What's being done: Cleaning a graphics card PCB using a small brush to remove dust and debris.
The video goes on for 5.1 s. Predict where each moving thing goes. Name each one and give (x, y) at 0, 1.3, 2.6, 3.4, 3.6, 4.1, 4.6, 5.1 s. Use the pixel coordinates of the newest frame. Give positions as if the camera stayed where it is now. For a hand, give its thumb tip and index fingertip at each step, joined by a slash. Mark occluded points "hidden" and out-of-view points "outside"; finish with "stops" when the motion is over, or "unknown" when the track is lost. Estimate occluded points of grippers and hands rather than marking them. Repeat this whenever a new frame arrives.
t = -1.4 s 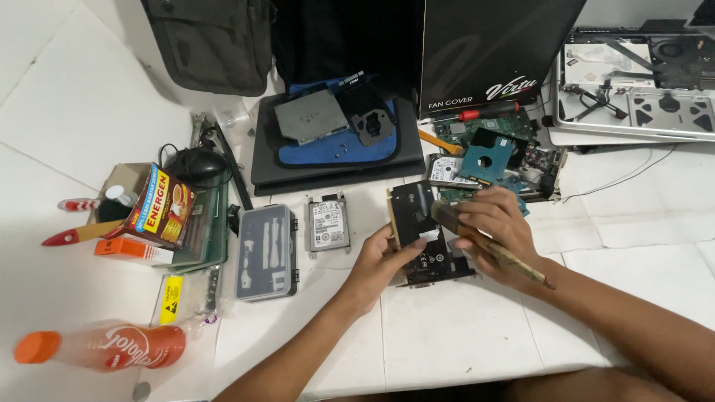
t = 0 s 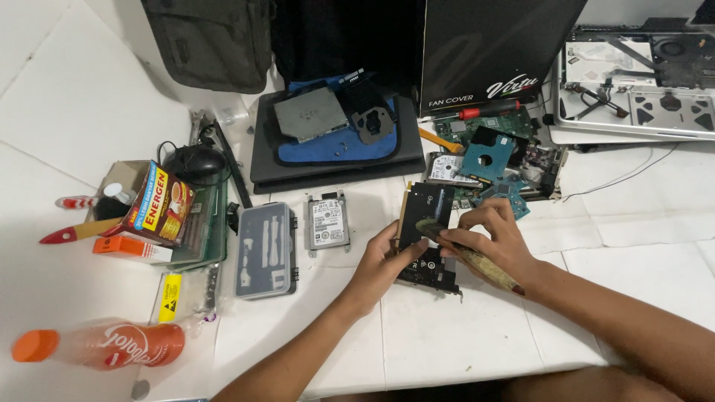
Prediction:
worn wooden-handled paintbrush: (469, 256) (467, 256) (465, 259) (481, 227) (465, 251) (498, 209) (458, 246) (480, 212)
left hand: (429, 246)/(432, 231) (427, 253)/(429, 237) (428, 253)/(430, 237) (418, 236)/(427, 227) (414, 231)/(426, 227) (420, 239)/(428, 232) (438, 265)/(433, 250) (441, 268)/(433, 253)
right hand: (445, 238)/(441, 229) (447, 236)/(438, 228) (443, 245)/(438, 231) (455, 229)/(456, 224) (443, 256)/(443, 249) (468, 208)/(472, 206) (438, 250)/(444, 247) (456, 211)/(464, 212)

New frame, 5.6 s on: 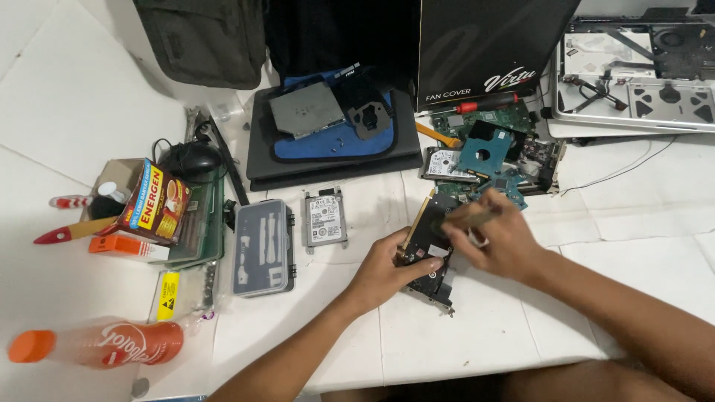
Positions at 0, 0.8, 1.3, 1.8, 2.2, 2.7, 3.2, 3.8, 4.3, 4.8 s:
worn wooden-handled paintbrush: (469, 221) (470, 227) (480, 236) (475, 241) (485, 220) (468, 260) (482, 227) (484, 217) (472, 247) (484, 217)
right hand: (445, 226)/(449, 222) (443, 230)/(442, 222) (449, 236)/(455, 226) (446, 245)/(453, 235) (454, 222)/(465, 214) (438, 257)/(445, 247) (453, 227)/(464, 221) (457, 228)/(461, 222) (447, 249)/(457, 238) (457, 218)/(465, 210)

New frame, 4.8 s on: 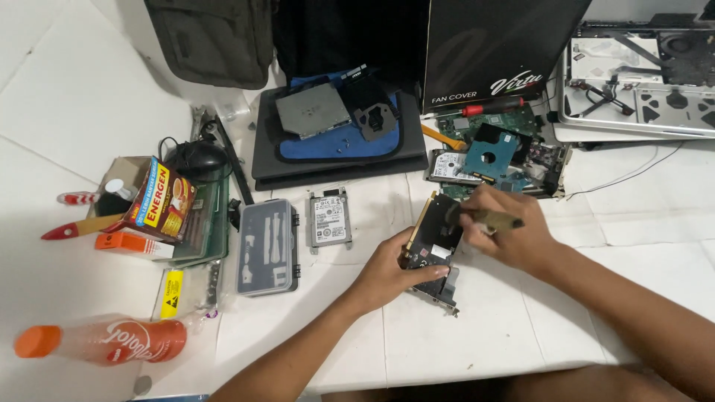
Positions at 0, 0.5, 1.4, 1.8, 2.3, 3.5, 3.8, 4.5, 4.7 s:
worn wooden-handled paintbrush: (486, 218) (482, 224) (480, 225) (478, 217) (482, 208) (484, 209) (489, 203) (484, 211) (467, 247)
right hand: (460, 219)/(468, 211) (456, 226)/(466, 215) (454, 229)/(460, 206) (455, 226)/(462, 208) (459, 219)/(470, 213) (462, 220)/(470, 211) (464, 215)/(476, 208) (460, 222)/(474, 212) (446, 257)/(452, 244)

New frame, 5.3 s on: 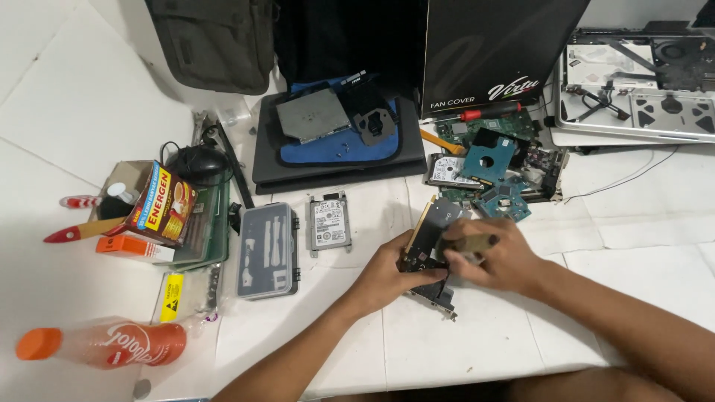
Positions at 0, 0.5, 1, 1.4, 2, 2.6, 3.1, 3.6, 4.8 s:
black graphics card: (432, 250) (436, 248) (436, 251) (435, 251) (437, 255) (438, 253) (444, 246) (444, 240) (437, 238)
worn wooden-handled paintbrush: (467, 243) (481, 214) (472, 232) (461, 256) (476, 217) (484, 203) (470, 272) (516, 213) (520, 217)
left hand: (444, 278)/(436, 251) (443, 286)/(437, 251) (446, 286)/(440, 249) (444, 285)/(438, 250) (443, 290)/(438, 261) (441, 286)/(439, 256) (437, 292)/(440, 252) (443, 274)/(438, 232) (437, 267)/(444, 224)
right hand: (445, 252)/(450, 243) (452, 226)/(468, 226) (450, 242)/(460, 241) (443, 265)/(449, 256) (456, 226)/(465, 225) (459, 208)/(475, 214) (442, 266)/(449, 252) (478, 205)/(483, 192) (477, 208)/(477, 192)

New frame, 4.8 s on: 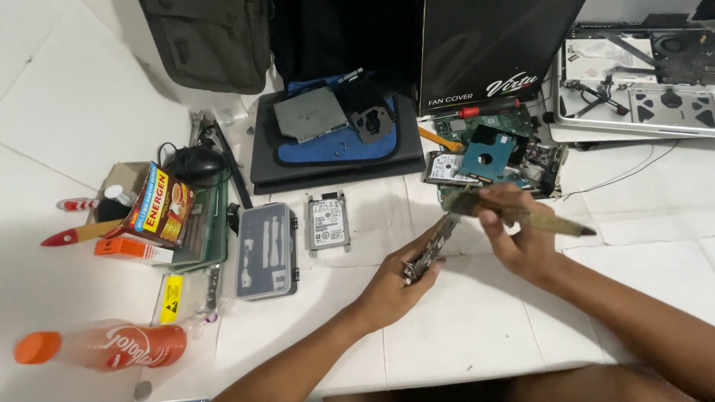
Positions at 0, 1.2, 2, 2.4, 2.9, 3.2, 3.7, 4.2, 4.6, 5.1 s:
worn wooden-handled paintbrush: (518, 217) (497, 254) (515, 221) (520, 217) (516, 222) (503, 253) (510, 230) (527, 199) (522, 207) (497, 252)
right hand: (475, 208)/(476, 192) (458, 245)/(455, 226) (477, 217)/(471, 200) (482, 215)/(477, 197) (474, 218)/(470, 198) (460, 243)/(456, 223) (470, 226)/(467, 207) (496, 196)/(488, 184) (488, 201)/(484, 186) (456, 246)/(451, 224)

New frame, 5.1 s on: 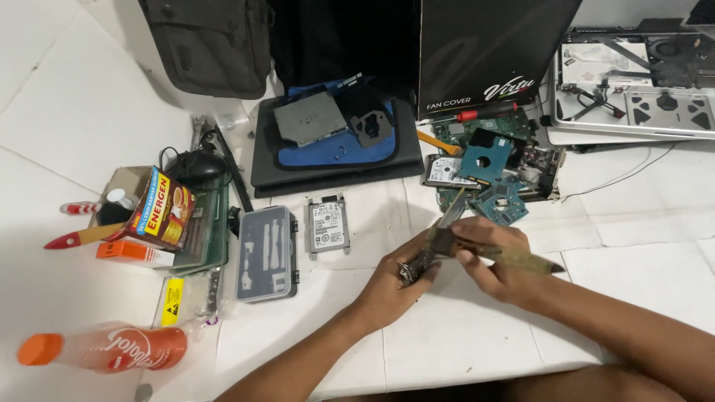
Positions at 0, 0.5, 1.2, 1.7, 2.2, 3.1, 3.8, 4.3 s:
worn wooden-handled paintbrush: (495, 254) (521, 200) (517, 208) (511, 225) (503, 235) (500, 223) (482, 218) (481, 228)
left hand: (436, 274)/(441, 234) (438, 268)/(443, 227) (436, 268)/(442, 230) (434, 271)/(442, 233) (438, 273)/(441, 234) (438, 268)/(436, 227) (419, 244)/(428, 230) (423, 261)/(420, 227)
right hand: (454, 248)/(449, 226) (488, 198)/(482, 185) (483, 205)/(476, 188) (472, 222)/(469, 200) (461, 231)/(458, 212) (466, 217)/(465, 198) (454, 217)/(452, 207) (450, 230)/(453, 213)

